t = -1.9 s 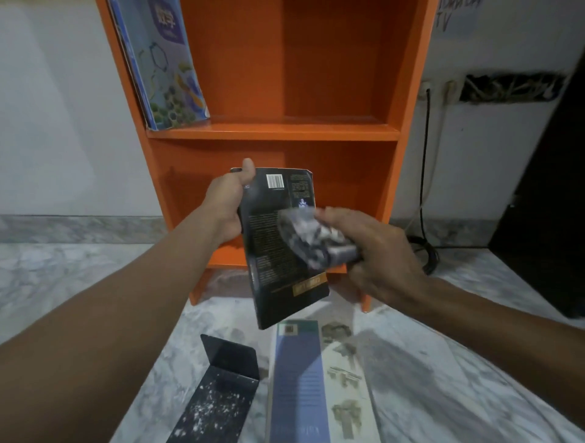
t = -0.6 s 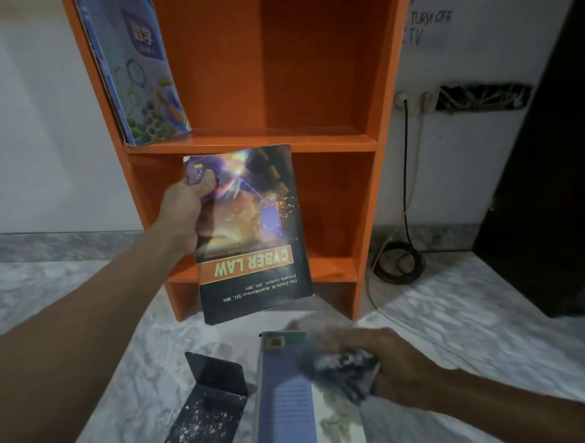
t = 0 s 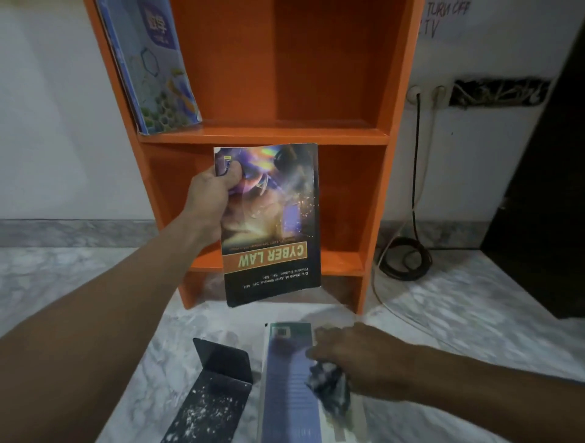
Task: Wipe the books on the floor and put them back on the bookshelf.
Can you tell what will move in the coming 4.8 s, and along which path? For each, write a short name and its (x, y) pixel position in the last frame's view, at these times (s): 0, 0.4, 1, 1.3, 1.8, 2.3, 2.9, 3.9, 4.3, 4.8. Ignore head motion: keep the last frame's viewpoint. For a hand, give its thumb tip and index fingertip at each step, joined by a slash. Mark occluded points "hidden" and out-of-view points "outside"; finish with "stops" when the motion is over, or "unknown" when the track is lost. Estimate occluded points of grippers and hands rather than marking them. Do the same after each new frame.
black Cyber Law book: (270, 222) (285, 234) (287, 223) (268, 228) (272, 215) (279, 227) (300, 193) (245, 144) (202, 57) (185, 48)
gray plaid cloth: (329, 385) (304, 188) (278, 221) (272, 268) (284, 401) (311, 406) (313, 388) stops
left hand: (245, 165)/(254, 167) (256, 157)/(274, 172) (244, 150)/(278, 169) (226, 159)/(258, 174) (226, 152)/(255, 164) (228, 177)/(247, 185) (242, 206)/(186, 174) (212, 173)/(216, 166) (161, 85)/(154, 93) (149, 81)/(144, 81)
right hand: (344, 363)/(305, 351) (326, 217)/(292, 159) (307, 236)/(264, 191) (293, 278)/(263, 236) (295, 384)/(271, 379) (306, 385)/(295, 342) (346, 158)/(339, 155) (248, 195)/(275, 183) (225, 101)/(230, 99) (210, 92)/(217, 96)

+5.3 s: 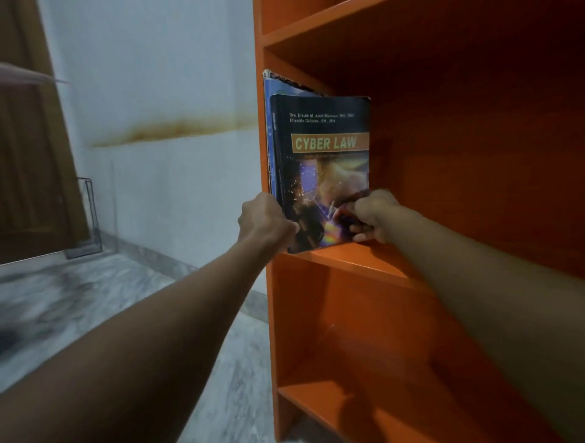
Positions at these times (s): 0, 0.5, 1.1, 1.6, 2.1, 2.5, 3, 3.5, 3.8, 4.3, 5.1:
black Cyber Law book: (324, 172) (320, 170) (314, 172) (267, 178) (277, 231) stops
left hand: (297, 218)/(288, 216) (292, 224)/(282, 216) (283, 241)/(275, 237) (272, 276)/(266, 267) (348, 436)/(341, 425) outside outside outside outside outside outside
right hand: (347, 206)/(346, 209) (330, 212)/(328, 207) (318, 211)/(318, 204) (286, 237)/(284, 242) outside outside outside outside outside outside outside

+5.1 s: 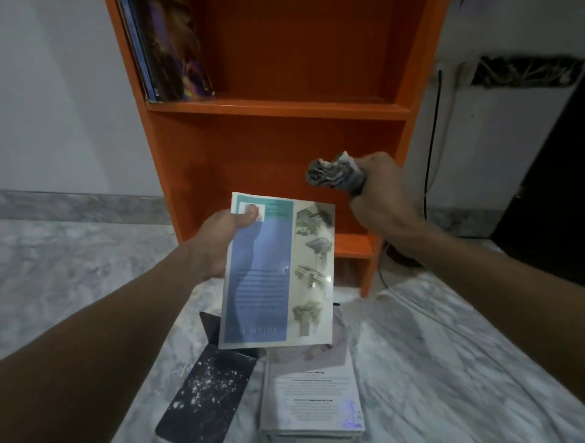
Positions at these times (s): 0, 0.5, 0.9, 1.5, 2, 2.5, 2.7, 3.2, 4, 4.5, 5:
blue kolam hias book: (279, 269) (282, 254) (272, 256) (270, 244) (288, 253) (298, 245) (269, 240) (278, 227) (302, 231) (292, 242) (260, 239)
gray plaid cloth: (335, 174) (330, 251) (322, 350) (285, 350) (282, 221) (290, 197) (285, 387) (265, 309) (347, 218) (388, 180) (369, 232)
left hand: (260, 211)/(267, 214) (256, 194)/(268, 199) (253, 194)/(264, 202) (246, 178)/(262, 190) (261, 167)/(293, 186) (258, 158)/(292, 174) (243, 164)/(268, 169) (239, 158)/(262, 164) (271, 172)/(264, 172) (259, 185)/(262, 188) (228, 181)/(232, 183)
right hand: (352, 194)/(339, 183) (336, 257)/(329, 234) (320, 342)/(304, 330) (294, 337)/(279, 337) (304, 250)/(271, 214) (306, 224)/(278, 177) (295, 371)/(271, 371) (289, 325)/(253, 311) (324, 252)/(332, 246) (378, 178)/(385, 162) (373, 244)/(359, 219)

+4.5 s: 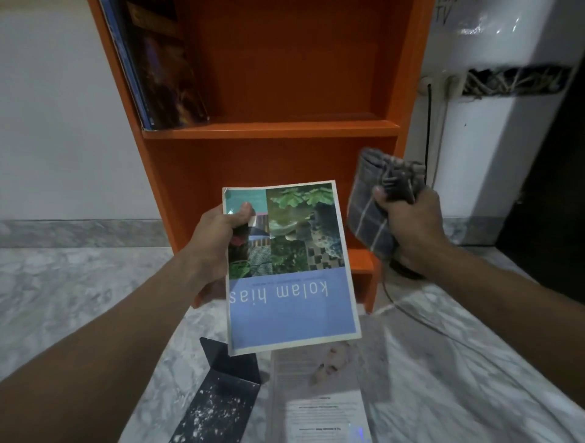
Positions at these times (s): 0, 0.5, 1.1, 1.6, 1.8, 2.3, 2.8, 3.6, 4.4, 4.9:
blue kolam hias book: (288, 265) (256, 262) (267, 258) (263, 261) (280, 258) (272, 257) (272, 243) (276, 246) (289, 214) (271, 201)
gray plaid cloth: (380, 199) (364, 253) (320, 241) (293, 339) (293, 171) (287, 203) (277, 331) (310, 420) (313, 415) (313, 415)
left hand: (254, 206)/(258, 209) (223, 204)/(228, 206) (241, 201)/(247, 204) (238, 199)/(247, 206) (246, 193)/(266, 208) (239, 187)/(265, 205) (224, 176)/(257, 189) (223, 207)/(231, 217) (240, 237)/(203, 232) (247, 239)/(251, 231)
right hand: (373, 194)/(378, 179) (372, 261)/(355, 237) (319, 252)/(310, 212) (306, 340)/(280, 314) (307, 196)/(294, 148) (303, 221)/(292, 168) (299, 330)/(272, 301) (309, 397)/(299, 373) (336, 198)/(334, 190) (302, 145)/(310, 90)

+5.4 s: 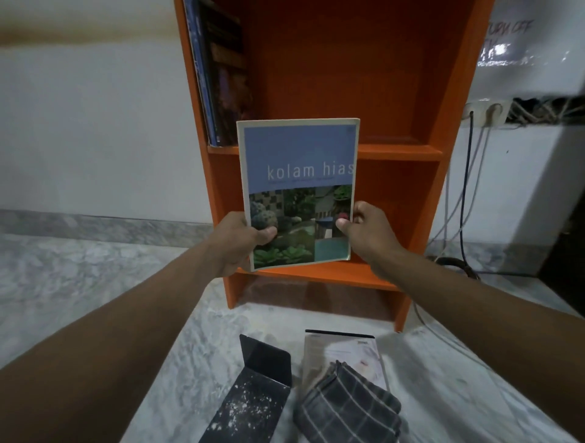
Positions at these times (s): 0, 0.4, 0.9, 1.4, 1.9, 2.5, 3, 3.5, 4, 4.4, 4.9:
blue kolam hias book: (299, 192) (268, 135) (260, 70) (247, 89) (240, 91) (232, 91) (240, 101) stops
white paperback book: (340, 352) (340, 352) (340, 352) (340, 352) (340, 352) (340, 352) (340, 352) (340, 352) (340, 352) (340, 352) (340, 405)
gray plaid cloth: (347, 408) (347, 408) (347, 408) (347, 408) (347, 408) (347, 408) (347, 408) (347, 408) (347, 408) (361, 407) (377, 410)
left hand: (277, 229)/(272, 231) (239, 160)/(230, 168) (227, 114)/(225, 106) (236, 123)/(226, 115) (229, 124)/(222, 123) (230, 127)/(224, 125) (229, 139)/(220, 144) (274, 224)/(266, 231) (315, 329)/(314, 330) (314, 350)/(312, 348) (325, 337)/(316, 355)
right hand: (336, 218)/(339, 213) (305, 153)/(306, 152) (297, 84)/(292, 82) (282, 102)/(280, 100) (265, 104)/(265, 103) (257, 121)/(262, 108) (256, 118)/(251, 116) (296, 225)/(290, 227) (344, 371)/(364, 364) (347, 393)/(361, 373) (364, 398)/(369, 390)

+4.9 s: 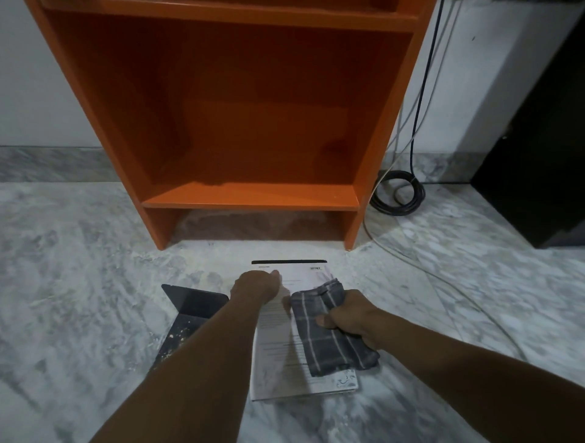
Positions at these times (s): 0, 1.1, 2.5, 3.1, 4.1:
white paperback book: (292, 331) (297, 214) (269, 227) (239, 238) (269, 199)
gray plaid cloth: (329, 331) (385, 223) (304, 336) (287, 408) (320, 211)
left hand: (273, 268)/(265, 287) (251, 107)/(270, 138) (203, 115)/(235, 144) (167, 116)/(197, 142) (173, 80)/(204, 119)
right hand: (316, 323)/(321, 313) (354, 206)/(350, 182) (306, 321)/(278, 314) (302, 374)/(259, 377) (318, 223)/(289, 185)

